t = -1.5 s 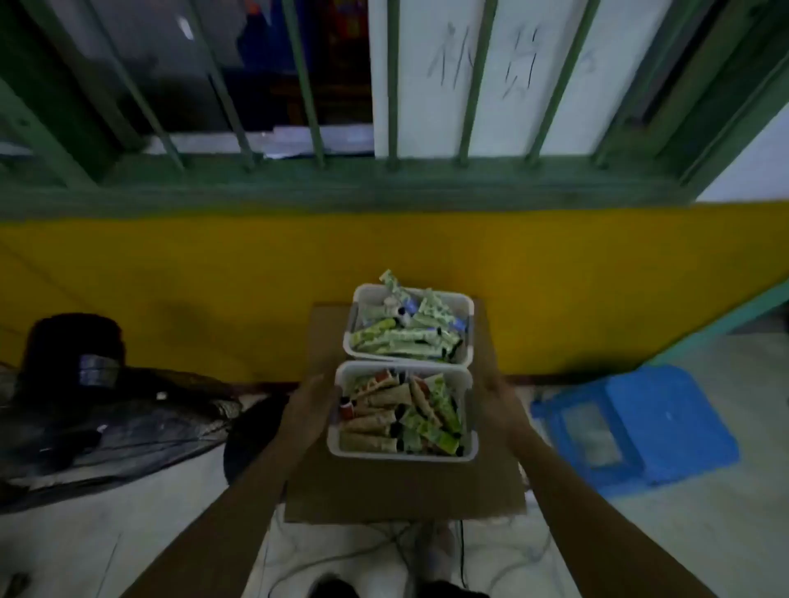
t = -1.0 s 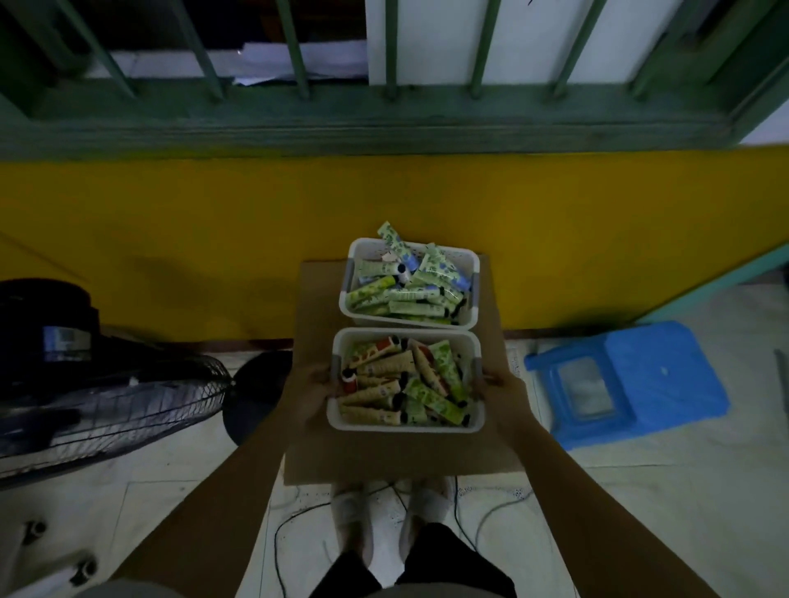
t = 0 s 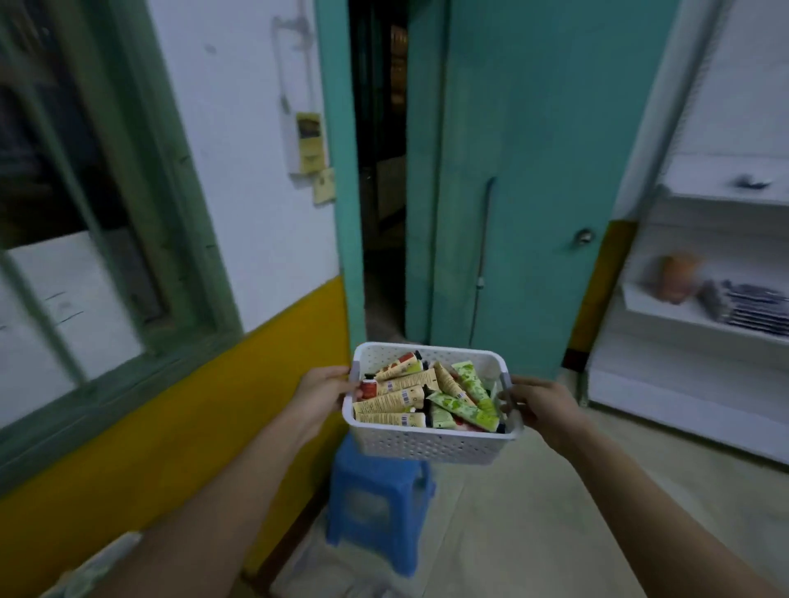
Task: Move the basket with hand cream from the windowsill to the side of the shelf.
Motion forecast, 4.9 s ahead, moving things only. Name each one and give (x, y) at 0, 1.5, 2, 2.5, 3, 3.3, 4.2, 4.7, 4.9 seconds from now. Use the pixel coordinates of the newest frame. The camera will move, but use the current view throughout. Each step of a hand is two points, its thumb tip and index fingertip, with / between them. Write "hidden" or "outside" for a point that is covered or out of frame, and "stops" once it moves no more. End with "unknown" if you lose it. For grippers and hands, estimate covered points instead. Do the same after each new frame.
white basket of beige, red and green tubes: (430, 402) outside outside outside outside outside outside outside outside
left hand: (359, 390)/(364, 376) outside outside outside outside outside outside outside outside
right hand: (511, 401)/(500, 386) outside outside outside outside outside outside outside outside

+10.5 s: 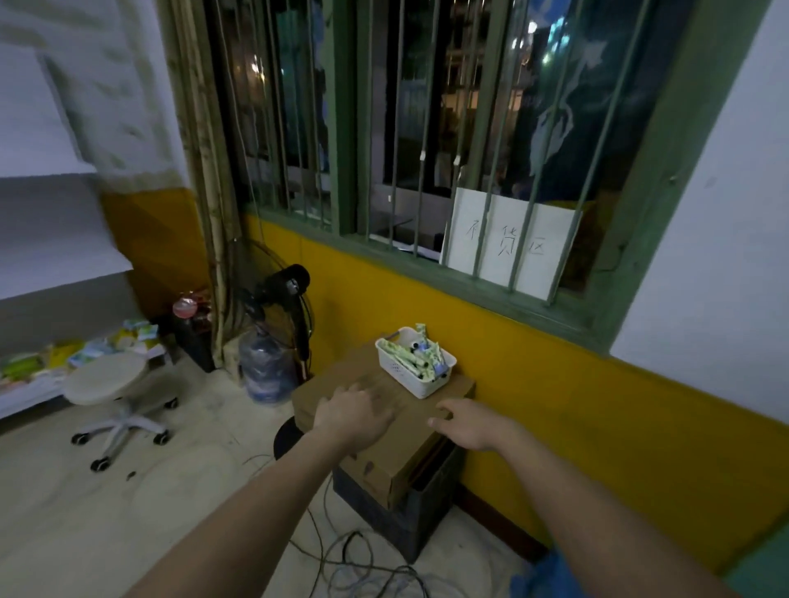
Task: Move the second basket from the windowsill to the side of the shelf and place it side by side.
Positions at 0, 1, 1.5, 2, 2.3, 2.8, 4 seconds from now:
white basket of green and blue tubes: (415, 363) (415, 363) (414, 362) (463, 355) (551, 383) outside hidden
left hand: (395, 407)/(376, 392) (378, 328)/(384, 326) (396, 336)/(392, 342) (448, 322)/(438, 320) (537, 334)/(529, 334) outside unknown
right hand: (424, 417)/(436, 402) (434, 366)/(429, 369) (438, 377)/(435, 382) (486, 382)/(481, 377) (587, 422)/(568, 414) unknown

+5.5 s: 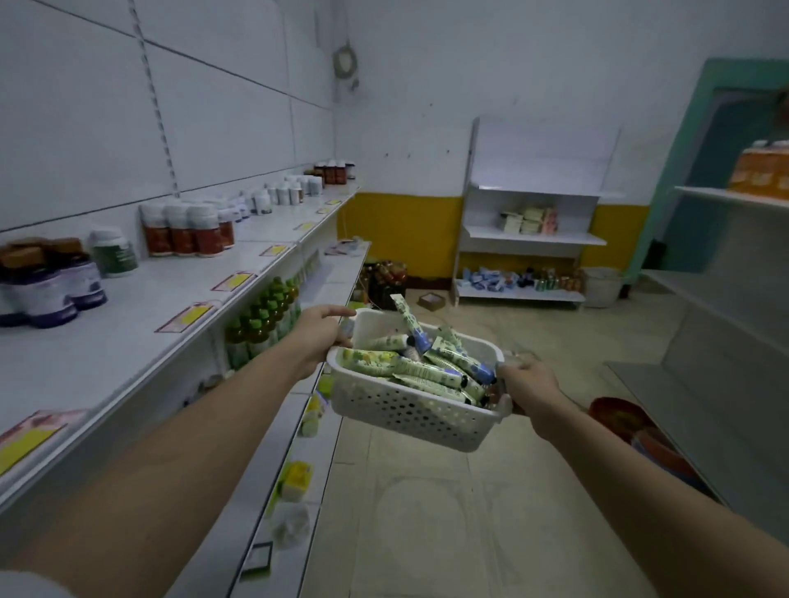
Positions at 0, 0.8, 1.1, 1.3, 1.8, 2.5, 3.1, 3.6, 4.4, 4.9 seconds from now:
white basket of green and blue tubes: (417, 379) (428, 283) (434, 271) (422, 274) (400, 290) (379, 323) (371, 351) (378, 357) (385, 370) (385, 384)
left hand: (339, 344)/(355, 318) (395, 260)/(400, 252) (405, 251)/(410, 243) (396, 256)/(400, 248) (379, 275)/(381, 275) (372, 312)/(373, 309) (379, 342)/(379, 339) (389, 350)/(387, 350) (402, 359)/(400, 359) (407, 370)/(406, 368)
right hand: (496, 371)/(492, 381) (466, 266)/(466, 273) (467, 252)/(467, 258) (452, 256)/(454, 258) (420, 266)/(420, 266) (387, 296)/(388, 295) (378, 330)/(379, 327) (382, 333)/(390, 330) (374, 348)/(378, 349) (375, 369)/(377, 368)

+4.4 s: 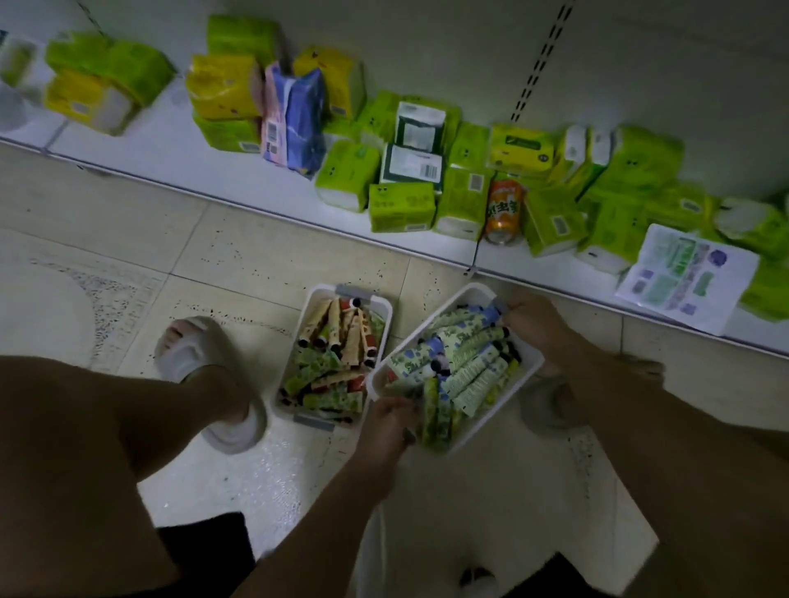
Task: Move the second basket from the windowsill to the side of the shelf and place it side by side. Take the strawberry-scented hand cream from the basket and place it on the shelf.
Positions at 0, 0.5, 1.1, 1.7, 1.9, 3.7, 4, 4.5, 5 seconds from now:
white basket of beige, red and green tubes: (335, 355) (335, 355) (343, 353) (371, 317) (371, 317) (351, 294) stops
white basket of green and blue tubes: (455, 366) (424, 367) (429, 369) (452, 357) (452, 357) (440, 324) stops
strawberry hand cream tube: hidden hidden hidden hidden hidden (370, 268) (372, 211) outside hidden
strawberry hand cream tube: hidden hidden hidden hidden hidden (396, 277) (407, 216) outside hidden
left hand: (415, 418)/(417, 408) (408, 440)/(418, 438) (303, 409)/(295, 387) (323, 352)/(332, 342) (334, 354)/(329, 345) (379, 300)/(382, 286) (357, 256)/(378, 236) outside unknown
right hand: (501, 311)/(499, 326) (435, 323)/(430, 325) (456, 373)/(479, 361) (488, 358)/(497, 356) (485, 359)/(490, 362) (387, 280)/(387, 295) (369, 217)/(371, 225) outside unknown

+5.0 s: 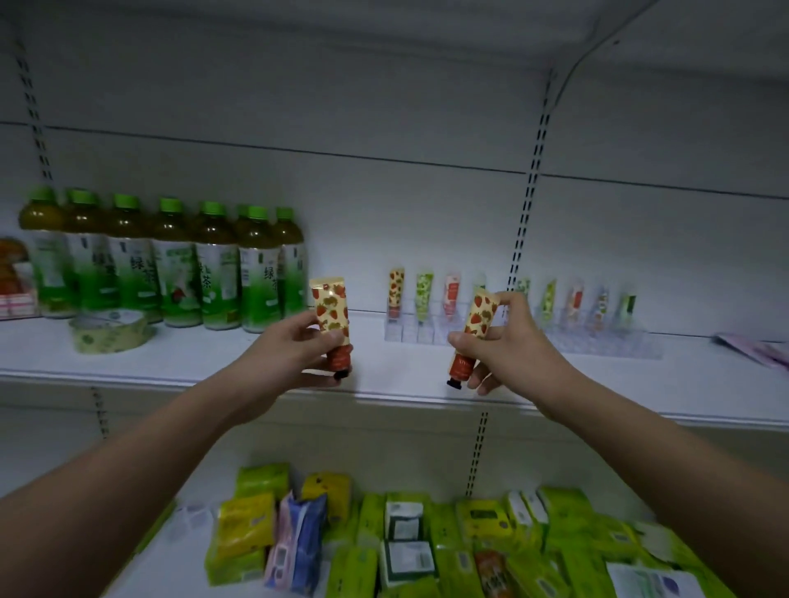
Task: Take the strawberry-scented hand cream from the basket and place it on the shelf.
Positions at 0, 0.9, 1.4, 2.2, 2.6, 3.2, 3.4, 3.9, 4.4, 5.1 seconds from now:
strawberry hand cream tube: (333, 327) (394, 264) (395, 278) (396, 292) (395, 291) (394, 294) (394, 294) (394, 294) hidden hidden
strawberry hand cream tube: (472, 339) (418, 272) (412, 278) (408, 291) (409, 293) (409, 293) (409, 293) (409, 293) hidden hidden
left hand: (343, 333)/(346, 324) (395, 265)/(390, 259) (399, 278)/(394, 262) (397, 298)/(390, 264) (397, 300)/(388, 265) (363, 334)/(356, 330) (366, 351)/(364, 349) (376, 545)/(375, 545) outside outside
right hand: (448, 334)/(479, 299) (439, 247)/(434, 250) (423, 259)/(413, 258) (409, 271)/(409, 266) (416, 264)/(415, 254) (394, 318)/(392, 336) (378, 341)/(371, 348) (404, 529)/(401, 543) outside outside

